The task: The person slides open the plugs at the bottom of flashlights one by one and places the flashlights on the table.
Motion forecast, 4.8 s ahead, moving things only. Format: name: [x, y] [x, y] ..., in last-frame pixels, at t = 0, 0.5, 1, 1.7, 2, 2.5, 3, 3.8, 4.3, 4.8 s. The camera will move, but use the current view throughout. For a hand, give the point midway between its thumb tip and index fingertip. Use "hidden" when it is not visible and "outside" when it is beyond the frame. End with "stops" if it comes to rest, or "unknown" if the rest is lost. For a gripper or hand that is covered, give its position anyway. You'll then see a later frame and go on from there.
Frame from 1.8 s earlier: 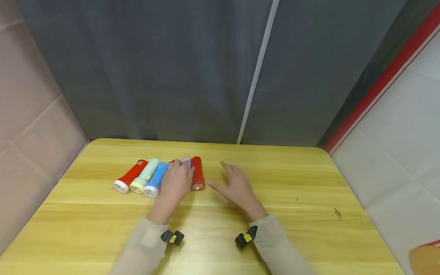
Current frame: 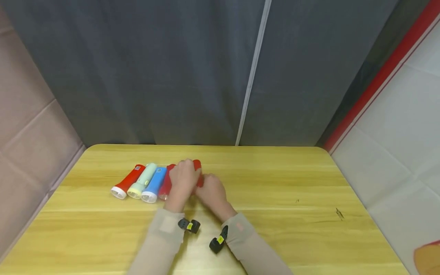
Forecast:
red flashlight: [199, 176] [201, 174] [208, 169] [212, 165] [214, 164] [222, 165] [227, 167] [230, 167] [227, 164] [226, 163]
left hand: [194, 172] [197, 172] [207, 167] [211, 160] [212, 160] [224, 161] [228, 163] [233, 172] [231, 169] [230, 168]
right hand: [196, 189] [197, 186] [204, 177] [213, 169] [217, 163] [224, 152] [228, 151] [231, 152] stops

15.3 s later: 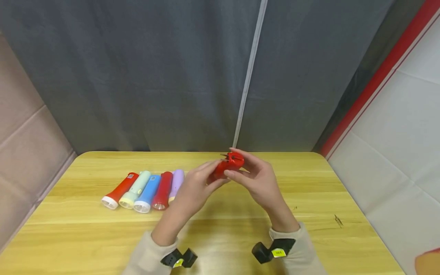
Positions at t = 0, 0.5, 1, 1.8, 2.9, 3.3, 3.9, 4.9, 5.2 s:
red flashlight: [223, 169] [227, 171] [230, 173] [229, 176] [233, 182] [234, 185] [240, 184] [244, 185] [245, 185]
left hand: [228, 173] [233, 177] [232, 183] [230, 192] [238, 198] [239, 203] [244, 203] [248, 203] [249, 203]
right hand: [228, 162] [231, 161] [233, 159] [229, 166] [233, 178] [234, 181] [241, 181] [245, 183] [245, 183]

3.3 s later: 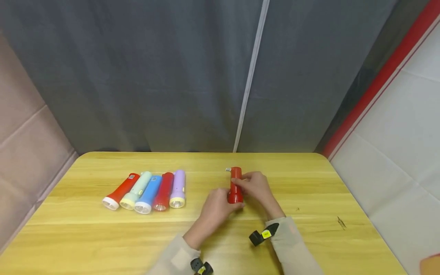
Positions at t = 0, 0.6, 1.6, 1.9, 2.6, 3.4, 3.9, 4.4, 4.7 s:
red flashlight: [236, 186] [241, 185] [246, 186] [246, 186] [248, 187] stops
left hand: [240, 204] [246, 204] [250, 205] [251, 204] [252, 203] [253, 205] [248, 206] [221, 203] [202, 199]
right hand: [236, 182] [242, 182] [246, 184] [247, 184] [247, 185] [248, 185] [253, 176] [235, 171] [221, 177]

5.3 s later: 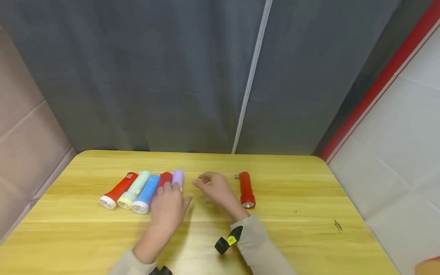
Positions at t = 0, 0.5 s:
right hand: [195, 181] [185, 181]

